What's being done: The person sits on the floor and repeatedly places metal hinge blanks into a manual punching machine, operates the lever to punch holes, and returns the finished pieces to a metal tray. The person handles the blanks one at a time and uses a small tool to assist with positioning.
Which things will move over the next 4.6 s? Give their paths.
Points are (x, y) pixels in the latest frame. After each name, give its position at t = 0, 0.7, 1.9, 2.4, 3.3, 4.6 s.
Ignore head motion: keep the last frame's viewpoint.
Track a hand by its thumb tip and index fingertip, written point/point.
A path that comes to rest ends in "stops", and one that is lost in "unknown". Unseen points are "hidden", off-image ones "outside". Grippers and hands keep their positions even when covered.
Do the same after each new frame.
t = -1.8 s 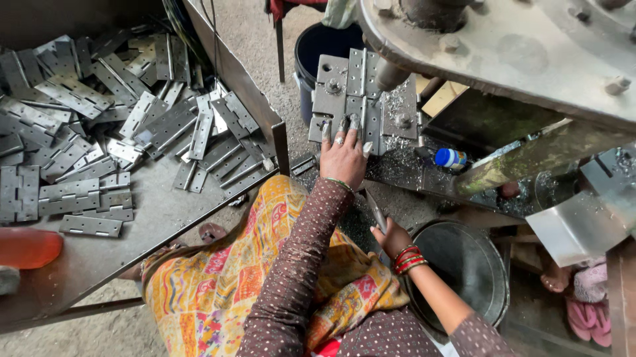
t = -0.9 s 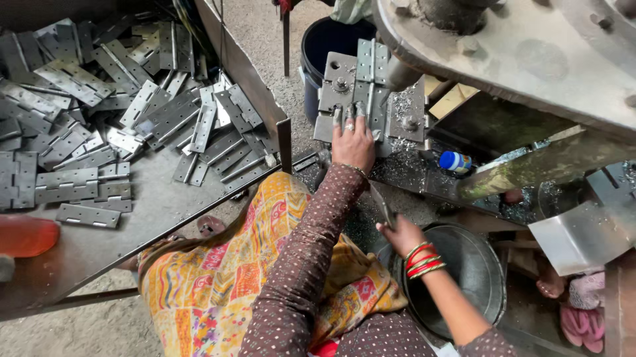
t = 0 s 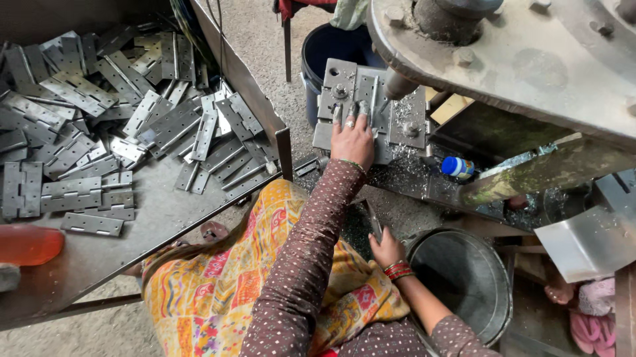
metal machine lever: (374, 222) (374, 224) (387, 213) (384, 215) (374, 222) (380, 220)
steel butt hinge: (373, 100) (373, 90) (353, 126) (371, 129) (369, 117) (370, 90)
left hand: (365, 139)/(364, 133) (366, 118)/(362, 116) (366, 150)/(344, 127) (368, 155)/(363, 142) (361, 149)/(358, 137) (364, 121)/(362, 118)
right hand: (368, 234)/(380, 235) (369, 236)/(380, 238) (381, 234)/(395, 231) (378, 233)/(388, 233) (367, 236)/(379, 236) (373, 237)/(381, 237)

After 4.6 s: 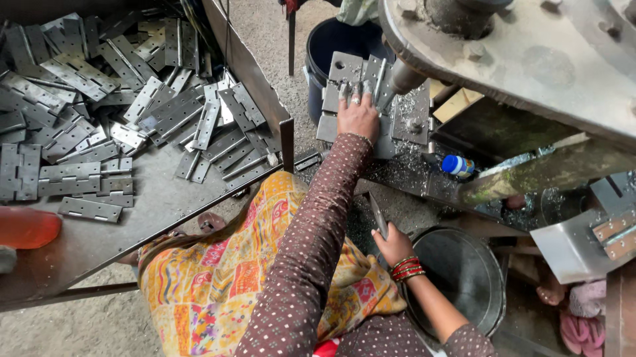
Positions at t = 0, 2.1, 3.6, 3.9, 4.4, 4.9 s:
metal machine lever: (379, 216) (411, 189) (382, 204) (380, 206) (380, 208) (371, 218)
steel butt hinge: (70, 179) (98, 184) (181, 150) (330, 132) (362, 136) (359, 126)
left hand: (369, 115)/(367, 113) (140, 182)/(104, 164) (208, 157)/(208, 150) (348, 159)/(349, 150) (360, 168)/(356, 149) (359, 155)/(356, 144)
right hand: (371, 233)/(379, 233) (398, 209)/(408, 212) (376, 222)/(389, 226) (373, 225)/(388, 224) (373, 224)/(387, 225) (368, 230)/(378, 231)

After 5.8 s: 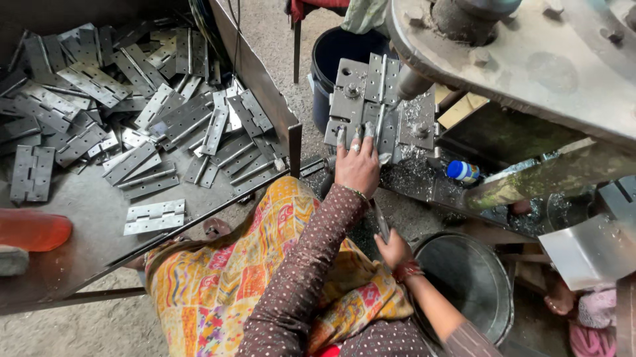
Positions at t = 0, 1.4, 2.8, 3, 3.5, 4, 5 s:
metal machine lever: (381, 222) (396, 212) (395, 211) (394, 211) (391, 214) (386, 221) (392, 213)
steel butt hinge: (379, 129) (386, 90) (352, 130) (365, 124) (376, 128) (366, 110) (379, 112)
left hand: (373, 158)/(370, 144) (377, 125)/(379, 122) (388, 140)/(385, 125) (371, 144)/(353, 122) (373, 148)/(368, 137) (365, 148)/(357, 127) (377, 141)/(374, 130)
right hand: (377, 233)/(387, 234) (391, 236)/(404, 239) (388, 229)/(399, 228) (387, 230)/(399, 227) (384, 232)/(394, 230) (382, 239)/(392, 237) (385, 231)/(401, 230)

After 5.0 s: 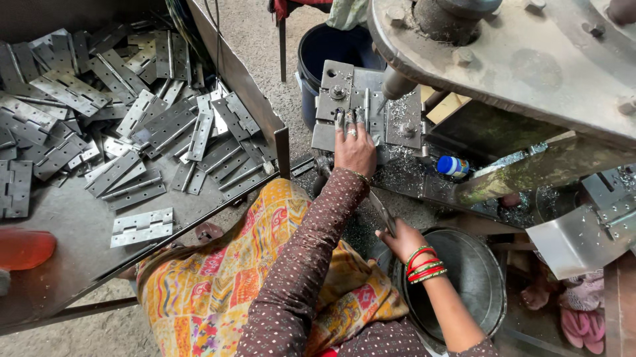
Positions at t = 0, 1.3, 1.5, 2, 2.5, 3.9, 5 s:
metal machine lever: (384, 214) (382, 218) (371, 223) (378, 225) (384, 213) (398, 201) (385, 219)
steel butt hinge: (367, 113) (370, 107) (370, 103) (372, 94) (371, 90) (379, 87) (371, 84)
steel butt hinge: (142, 227) (142, 227) (142, 227) (142, 227) (142, 227) (158, 221) (370, 136)
left hand: (365, 143)/(363, 131) (367, 131)/(362, 129) (365, 131)/(361, 125) (366, 124)/(362, 121) (363, 123)/(361, 118) (161, 220)/(143, 215) (364, 169)/(362, 156)
right hand: (378, 233)/(394, 231) (379, 235)/(393, 234) (366, 234)/(377, 234) (375, 240)/(386, 239) (380, 235)/(393, 235) (396, 226)/(405, 226) (378, 237)/(390, 235)

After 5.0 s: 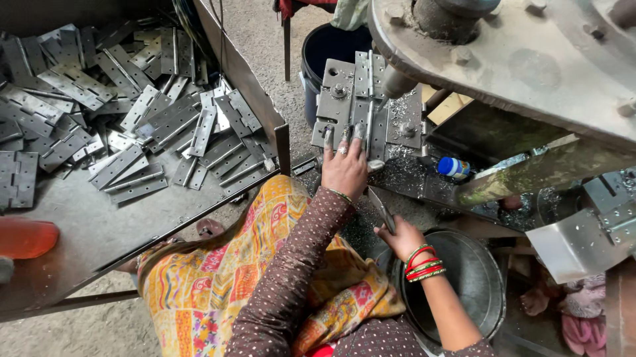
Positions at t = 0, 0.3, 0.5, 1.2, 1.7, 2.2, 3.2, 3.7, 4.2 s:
metal machine lever: (384, 212) (380, 210) (375, 218) (373, 219) (370, 219) (378, 218) (379, 217) (385, 212) (383, 210)
steel butt hinge: (368, 126) (365, 122) (365, 121) (366, 121) (364, 109) (369, 99) (372, 87) (378, 154) (347, 120)
left hand: (362, 161)/(360, 147) (360, 161)/(358, 153) (359, 161)/(357, 155) (360, 160)/(357, 155) (361, 142)/(358, 132) (365, 133)/(362, 130) (360, 120)/(360, 120) (373, 172)/(373, 160) (374, 138)/(370, 123)

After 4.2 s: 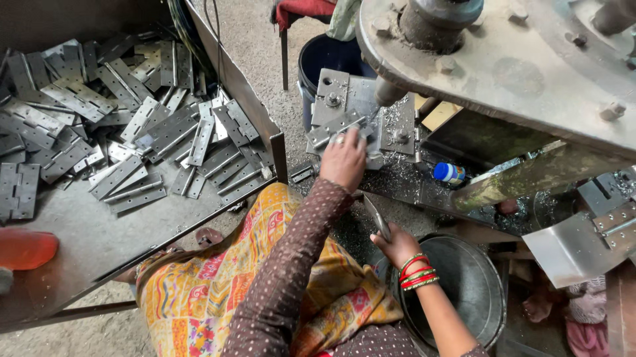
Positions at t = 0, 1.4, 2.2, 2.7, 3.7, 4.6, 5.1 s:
metal machine lever: (378, 218) (379, 219) (369, 227) (379, 220) (370, 223) (393, 210) (390, 201)
steel butt hinge: (337, 131) (358, 122) (360, 121) (362, 110) (361, 104) (365, 86) (365, 86)
left hand: (366, 148)/(361, 133) (360, 153)/(352, 149) (354, 149)/(352, 138) (358, 139)/(355, 134) (356, 138)/(355, 133) (307, 185)/(307, 166) (144, 259)/(144, 253)
right hand: (372, 235)/(385, 234) (374, 241)/(388, 239) (366, 239)/(377, 238) (372, 240)/(386, 242) (368, 239)/(377, 240) (385, 226)/(399, 230) (385, 222)/(396, 222)

